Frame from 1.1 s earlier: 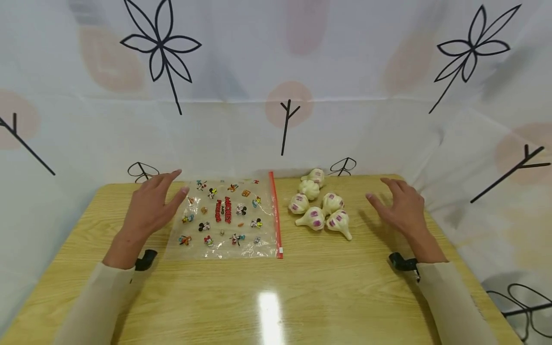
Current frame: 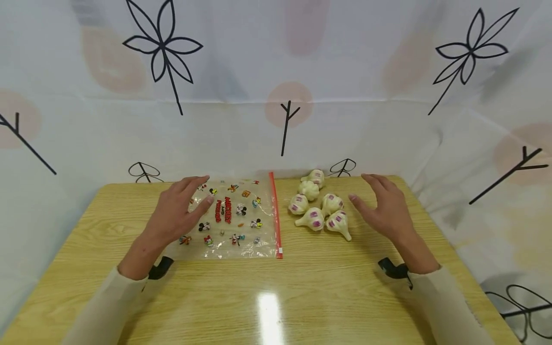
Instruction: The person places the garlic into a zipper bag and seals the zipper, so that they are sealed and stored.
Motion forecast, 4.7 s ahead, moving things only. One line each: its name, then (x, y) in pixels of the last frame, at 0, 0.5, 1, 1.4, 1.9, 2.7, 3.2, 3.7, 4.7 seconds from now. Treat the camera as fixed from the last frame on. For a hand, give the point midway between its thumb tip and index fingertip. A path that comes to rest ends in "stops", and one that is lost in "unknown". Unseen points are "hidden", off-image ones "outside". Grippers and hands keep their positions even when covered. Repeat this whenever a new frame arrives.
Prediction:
left hand: (216, 189) (228, 196) (241, 204) (247, 210) (259, 225) (265, 244) (262, 246) (262, 247) (259, 250)
right hand: (365, 187) (352, 191) (339, 201) (327, 210) (311, 221) (295, 236) (290, 237) (287, 240) (278, 228)

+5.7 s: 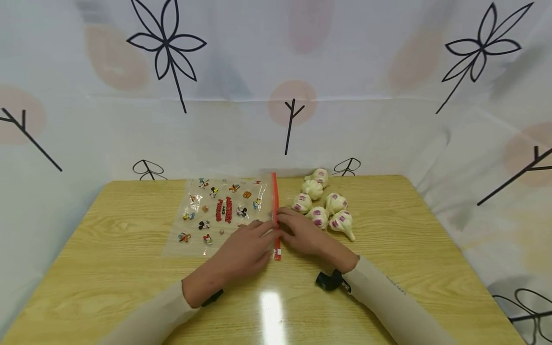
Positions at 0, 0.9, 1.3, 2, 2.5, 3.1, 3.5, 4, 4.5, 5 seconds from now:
right hand: (282, 229) (280, 225) (281, 227) (280, 227) (281, 227) (283, 230) (292, 233) (311, 230) (330, 226) (344, 219)

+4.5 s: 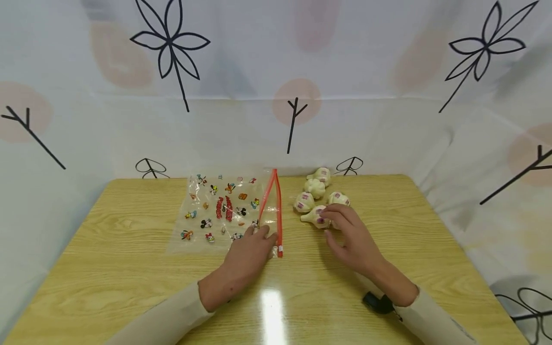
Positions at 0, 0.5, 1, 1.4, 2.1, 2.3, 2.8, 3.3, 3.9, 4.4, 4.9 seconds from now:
white garlic bulb with purple marks: (344, 220) (344, 220) (343, 220) (343, 223) (345, 222) (346, 220) (344, 216) (335, 213) (317, 206) (306, 203) (295, 199)
right hand: (332, 224) (345, 218) (352, 220) (352, 224) (355, 223) (355, 221) (353, 217) (343, 212) (324, 207) (312, 203) (301, 200)

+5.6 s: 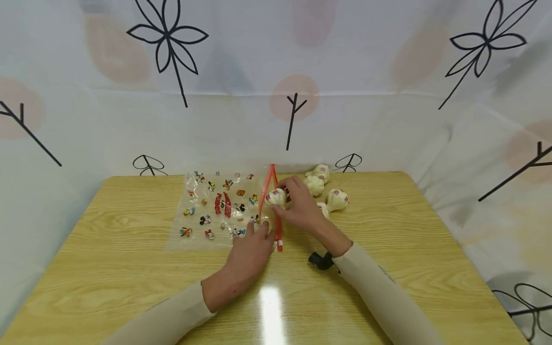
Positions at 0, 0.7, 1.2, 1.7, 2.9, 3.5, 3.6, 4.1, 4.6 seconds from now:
white garlic bulb with purple marks: (277, 198) (268, 199) (259, 200) (251, 198) stops
right hand: (282, 198) (274, 199) (272, 201) (271, 203) (282, 208) (303, 211) (307, 211) (319, 212) (327, 217)

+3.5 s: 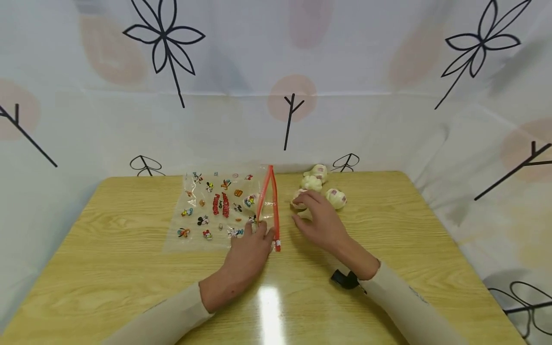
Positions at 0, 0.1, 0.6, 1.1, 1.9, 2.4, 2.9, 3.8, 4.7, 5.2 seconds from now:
white garlic bulb with purple marks: (317, 213) (317, 213) (317, 213) (317, 213) (315, 218) (312, 220) (302, 219) (277, 215) (268, 208) (265, 202)
right hand: (301, 211) (305, 211) (317, 212) (324, 217) (326, 220) (322, 221) (312, 220) (288, 217) (276, 207) (274, 199)

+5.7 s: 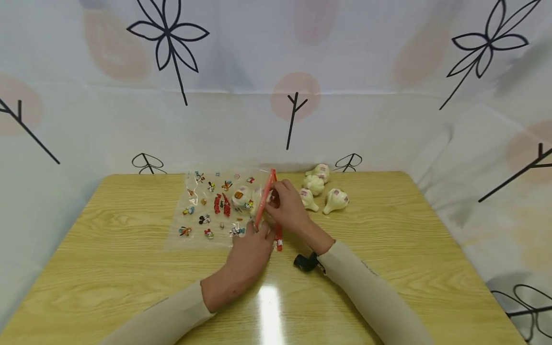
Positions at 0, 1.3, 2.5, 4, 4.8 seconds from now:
white garlic bulb with purple marks: (257, 201) (248, 192) (250, 198) stops
right hand: (274, 199) (267, 201) (296, 212) (344, 202) (347, 198)

